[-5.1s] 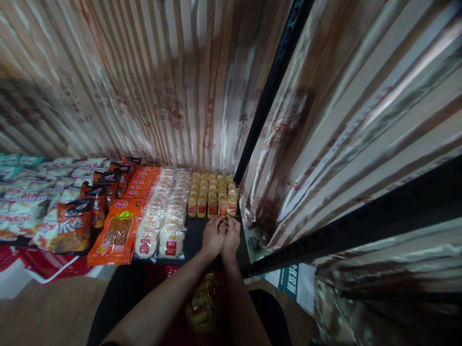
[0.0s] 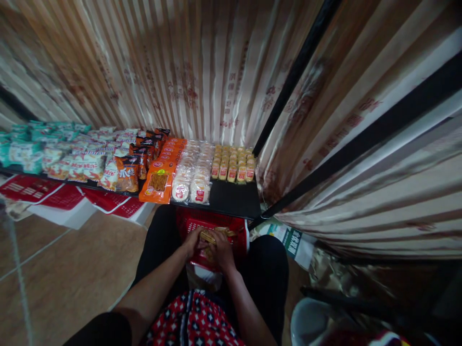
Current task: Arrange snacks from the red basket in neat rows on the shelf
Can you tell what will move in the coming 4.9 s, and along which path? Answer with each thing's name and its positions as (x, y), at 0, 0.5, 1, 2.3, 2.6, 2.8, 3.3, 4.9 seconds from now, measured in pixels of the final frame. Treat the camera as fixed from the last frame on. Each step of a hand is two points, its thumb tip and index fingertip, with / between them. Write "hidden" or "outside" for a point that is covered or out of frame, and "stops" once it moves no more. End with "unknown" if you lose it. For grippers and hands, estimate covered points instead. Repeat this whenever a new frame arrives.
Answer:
small yellow snack packet with red label: (207, 236) (215, 238) (220, 232) (233, 214) (236, 207) (240, 201) (246, 193) (253, 176)
right hand: (214, 244)/(208, 233) (220, 245)/(216, 234) (225, 240)/(223, 229) (237, 222)/(240, 212) (239, 216)/(243, 208) (241, 211)/(244, 203) (243, 206)/(249, 195) (252, 188)/(253, 180)

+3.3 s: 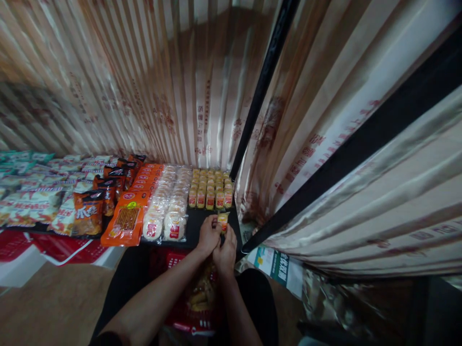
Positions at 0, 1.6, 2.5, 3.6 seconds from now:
small yellow snack packet with red label: (222, 223) (230, 202) (229, 200) (228, 204)
left hand: (218, 225)/(220, 219) (228, 213)/(231, 206) (225, 216)/(229, 209) (222, 230)/(228, 227)
right hand: (220, 239)/(227, 224) (229, 215)/(230, 206) (227, 217)/(226, 207) (225, 229)/(225, 217)

